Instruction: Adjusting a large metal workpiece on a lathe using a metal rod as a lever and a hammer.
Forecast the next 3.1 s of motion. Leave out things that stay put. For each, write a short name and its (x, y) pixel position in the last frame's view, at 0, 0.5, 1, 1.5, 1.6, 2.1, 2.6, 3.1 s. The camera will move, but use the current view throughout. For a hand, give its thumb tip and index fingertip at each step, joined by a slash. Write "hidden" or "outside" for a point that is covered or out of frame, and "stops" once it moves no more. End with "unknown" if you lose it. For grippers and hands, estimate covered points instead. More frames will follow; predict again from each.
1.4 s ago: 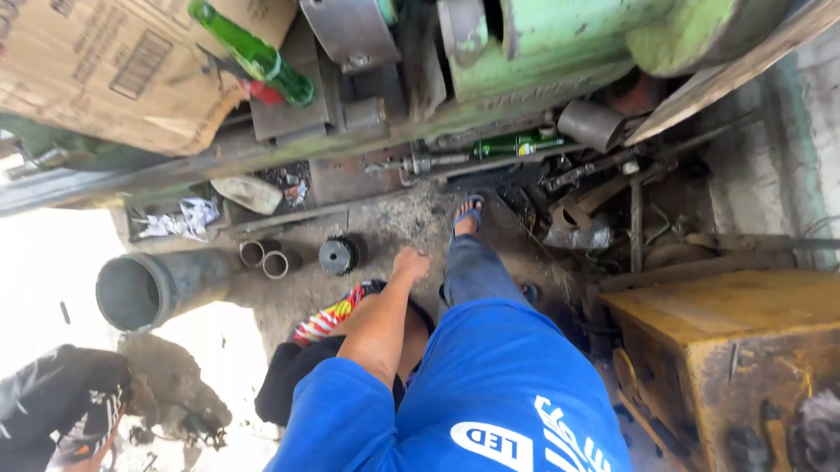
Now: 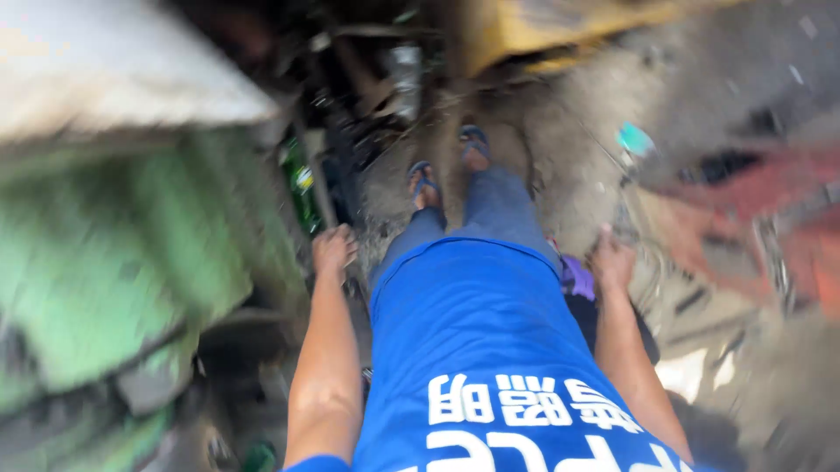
left hand: (348, 225)/(348, 230) (381, 191)/(380, 197) (520, 130)/(504, 146) (773, 91)/(746, 82) (812, 87)/(794, 75) outside outside outside
right hand: (605, 227)/(598, 239) (612, 279)/(610, 280) (663, 260)/(649, 270) (672, 274)/(665, 282) (650, 290)/(641, 293) (725, 275)/(707, 270) (715, 249)/(709, 249) (789, 172)/(759, 183)

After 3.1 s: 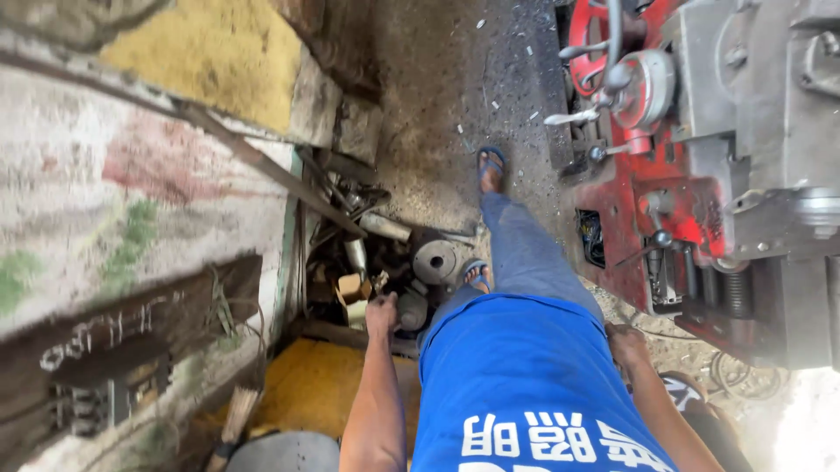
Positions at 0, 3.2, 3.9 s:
left hand: (401, 293)/(400, 303) outside outside
right hand: (603, 320)/(604, 330) (431, 168)/(423, 168) (432, 144)/(423, 141)

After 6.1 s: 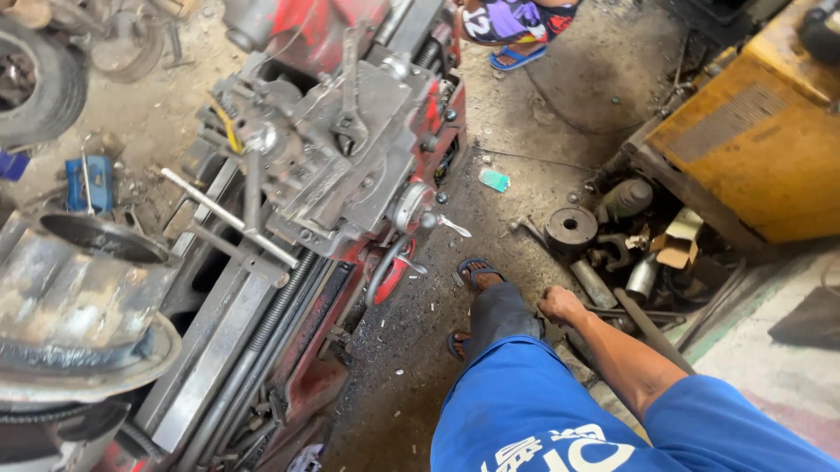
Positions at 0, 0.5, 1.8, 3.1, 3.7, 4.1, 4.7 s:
right hand: (542, 305)/(544, 312) (563, 308)/(570, 318) (684, 274)/(681, 291) outside outside outside outside

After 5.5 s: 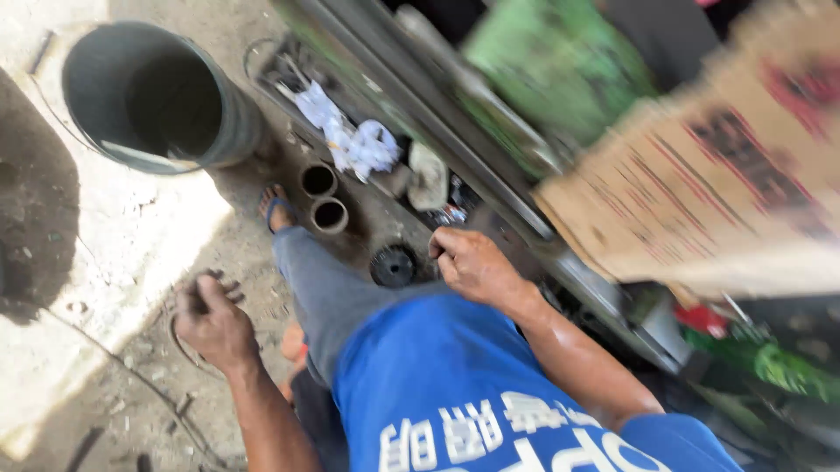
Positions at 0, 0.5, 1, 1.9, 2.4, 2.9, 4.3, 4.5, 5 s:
long thin welding rod: hidden hidden hidden hidden (570, 274) hidden outside outside outside
right hand: (446, 260)/(440, 263) (340, 38)/(342, 32) (353, 37)/(352, 42) (316, 19)/(330, 41) (643, 320)/(619, 308) unknown

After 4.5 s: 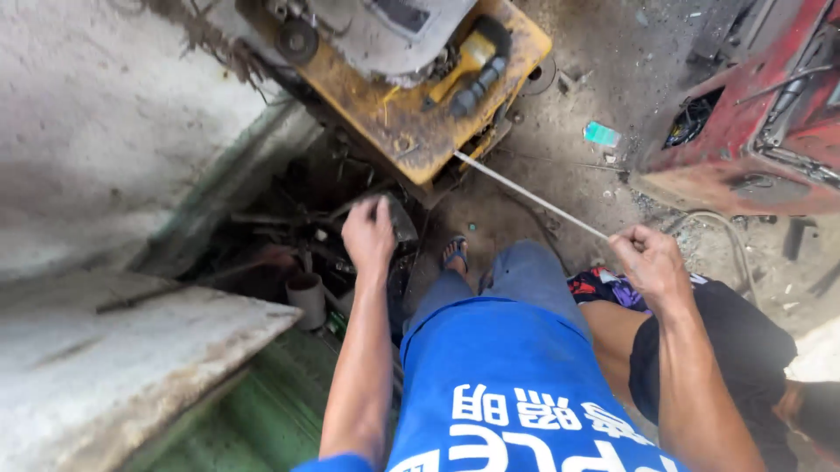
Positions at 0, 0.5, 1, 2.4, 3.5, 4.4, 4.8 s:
long thin welding rod: (535, 198) (540, 133) (498, 127) (500, 192) (583, 171) outside outside
left hand: (384, 199)/(382, 198) (410, 104)/(408, 116) (429, 83)/(422, 98) (408, 100)/(407, 110) (400, 133)/(387, 152) outside outside
right hand: (616, 235)/(622, 254) (602, 180)/(601, 182) (552, 172)/(549, 175) (564, 235)/(557, 247) (642, 244)/(626, 256) outside outside

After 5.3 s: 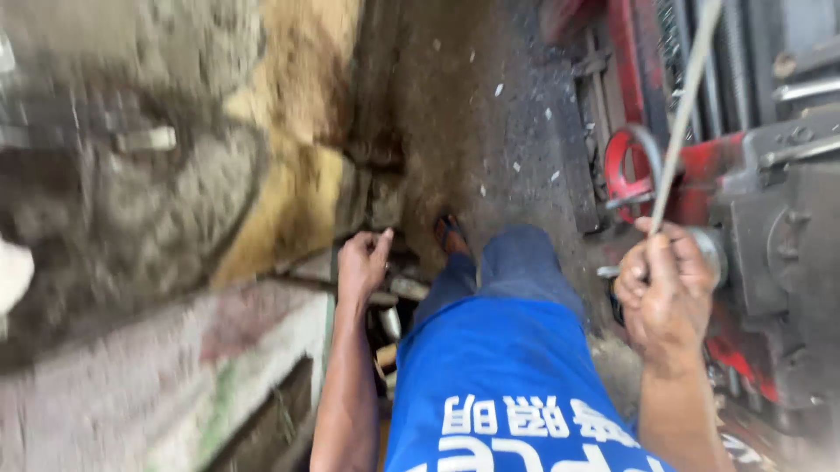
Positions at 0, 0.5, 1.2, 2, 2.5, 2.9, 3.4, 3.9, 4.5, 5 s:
long thin welding rod: (684, 115) outside outside hidden hidden hidden hidden outside outside hidden
left hand: (389, 232)/(380, 253) (431, 51)/(436, 45) outside outside outside outside outside outside outside outside
right hand: (653, 232)/(638, 229) (519, 91)/(524, 91) outside (788, 99)/(756, 116) unknown

